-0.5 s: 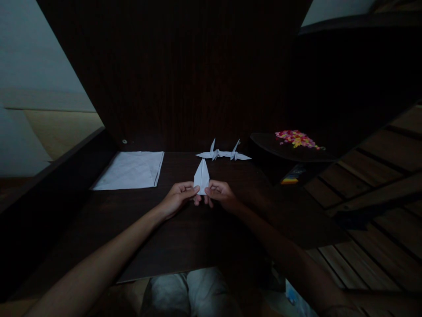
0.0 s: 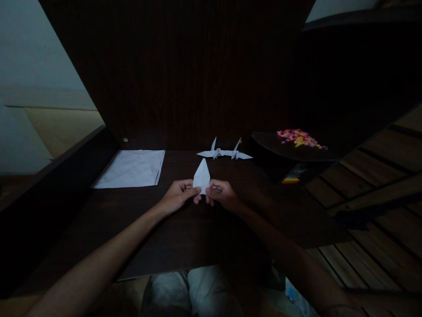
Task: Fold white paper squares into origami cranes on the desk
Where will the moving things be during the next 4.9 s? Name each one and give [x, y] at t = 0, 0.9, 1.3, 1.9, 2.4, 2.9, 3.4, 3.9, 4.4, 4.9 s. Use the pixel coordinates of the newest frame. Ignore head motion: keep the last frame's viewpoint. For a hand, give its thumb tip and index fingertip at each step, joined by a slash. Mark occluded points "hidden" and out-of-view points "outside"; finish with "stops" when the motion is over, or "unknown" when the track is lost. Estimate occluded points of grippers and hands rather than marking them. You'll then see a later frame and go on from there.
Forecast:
white folded paper crane: [202, 177] [206, 186] [204, 190] [201, 199] [198, 178] [199, 174] [199, 174] [200, 174] [204, 175] [202, 177]
left hand: [204, 189]/[202, 194] [208, 198]/[207, 201] [207, 199]/[208, 199] [205, 199]/[204, 203] [201, 185]/[200, 180] [198, 183]/[197, 165] [197, 183]/[198, 165] [196, 182]/[191, 173] [203, 189]/[201, 174] [199, 186]/[198, 173]
right hand: [206, 190]/[208, 195] [206, 183]/[205, 189] [205, 186]/[203, 192] [207, 181]/[208, 194] [202, 190]/[205, 176] [203, 187]/[205, 170] [204, 187]/[204, 166] [204, 186]/[205, 170] [203, 186]/[201, 182] [202, 189]/[200, 187]

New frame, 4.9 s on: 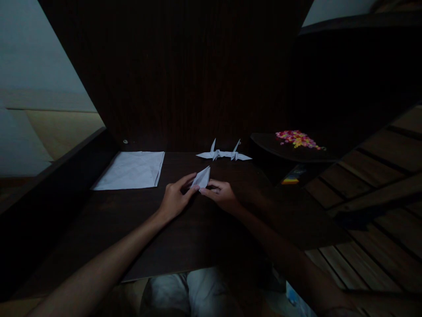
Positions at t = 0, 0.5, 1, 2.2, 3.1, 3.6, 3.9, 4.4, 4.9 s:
white folded paper crane: [202, 179] [200, 180] [200, 180] [204, 194] [198, 180] [198, 179] [199, 179] [203, 174] [201, 174]
left hand: [199, 188]/[197, 174] [199, 187]/[195, 175] [202, 190]/[200, 189] [208, 205]/[206, 204] [203, 192]/[201, 189] [201, 191]/[198, 186] [202, 192]/[199, 182] [199, 187]/[196, 170] [198, 188]/[196, 181]
right hand: [202, 190]/[200, 189] [202, 191]/[203, 186] [202, 191]/[207, 179] [206, 184]/[209, 189] [201, 190]/[205, 190] [200, 191]/[205, 191] [202, 189]/[207, 193] [204, 186]/[204, 182] [205, 186]/[203, 172]

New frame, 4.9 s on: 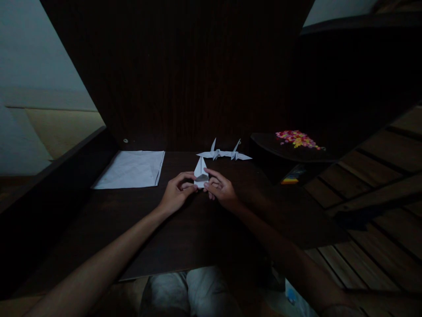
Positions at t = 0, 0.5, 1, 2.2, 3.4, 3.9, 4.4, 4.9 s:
white folded paper crane: [201, 173] [201, 181] [201, 182] [201, 184] [202, 182] [203, 182] [202, 187] [201, 190]
left hand: [199, 187]/[197, 181] [197, 187]/[198, 185] [201, 186]/[191, 182] [201, 188]/[193, 180] [195, 189]/[203, 182] [200, 187]/[200, 185] [202, 187]/[200, 191] [202, 190]/[199, 194]
right hand: [206, 186]/[203, 171] [207, 184]/[202, 182] [205, 186]/[207, 175] [205, 187]/[207, 176] [211, 186]/[202, 182] [206, 186]/[205, 188] [204, 187]/[206, 190] [206, 184]/[208, 193]

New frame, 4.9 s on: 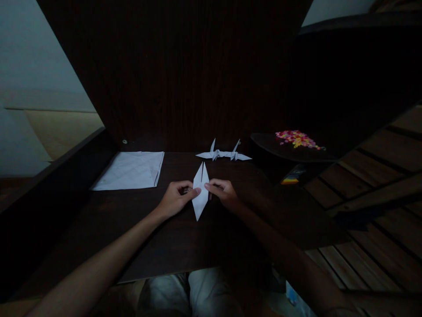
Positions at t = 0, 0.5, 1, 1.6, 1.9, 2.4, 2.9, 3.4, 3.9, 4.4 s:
white folded paper crane: [200, 191] [198, 201] [199, 204] [200, 202] [200, 200] [203, 186] [201, 185] [201, 183] [205, 185] [201, 188]
left hand: [201, 191]/[198, 195] [199, 198]/[207, 194] [205, 202]/[209, 202] [206, 198]/[208, 197] [206, 197]/[208, 195] [201, 188]/[197, 180] [202, 189]/[199, 176] [198, 186]/[195, 171] [199, 189]/[197, 171] [196, 189]/[197, 174]
right hand: [205, 185]/[207, 194] [207, 189]/[206, 192] [208, 191]/[205, 186] [211, 192]/[210, 186] [208, 186]/[211, 183] [215, 178]/[217, 177] [212, 183]/[211, 181] [216, 182]/[213, 191] [207, 182]/[207, 182] [204, 190]/[204, 190]

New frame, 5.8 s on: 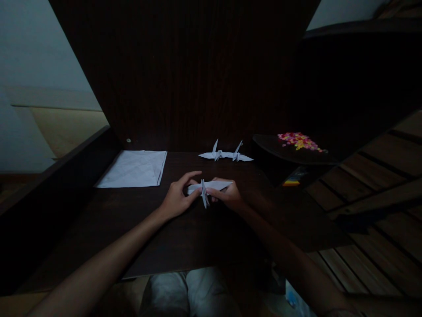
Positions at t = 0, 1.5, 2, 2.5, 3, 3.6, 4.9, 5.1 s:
left hand: [202, 190]/[202, 173] [206, 194]/[207, 176] [204, 193]/[205, 175] [203, 191]/[194, 180] [202, 192]/[207, 185] [202, 192]/[208, 180] [202, 192]/[202, 171] [202, 194]/[200, 167]
right hand: [207, 190]/[207, 191] [212, 183]/[212, 183] stops

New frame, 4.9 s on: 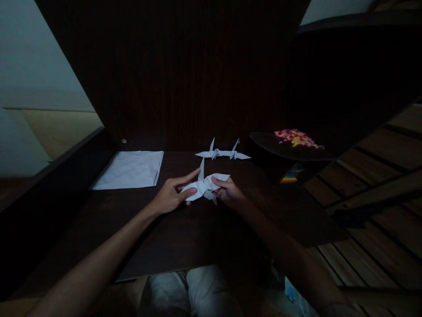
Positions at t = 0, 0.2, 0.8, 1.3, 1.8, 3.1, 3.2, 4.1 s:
white folded paper crane: [206, 187] [205, 188] [204, 199] [203, 197] [197, 182] [201, 190] stops
left hand: [198, 191]/[199, 170] [198, 193]/[196, 166] [198, 207]/[200, 193] [197, 205]/[198, 192] [198, 187]/[191, 178] [201, 198]/[196, 184] [201, 199]/[196, 185] [202, 195]/[197, 183]
right hand: [210, 179]/[212, 181] [210, 180]/[212, 182] [209, 190]/[210, 190] [209, 187]/[210, 188] [215, 177]/[215, 174] [204, 185]/[204, 188] stops

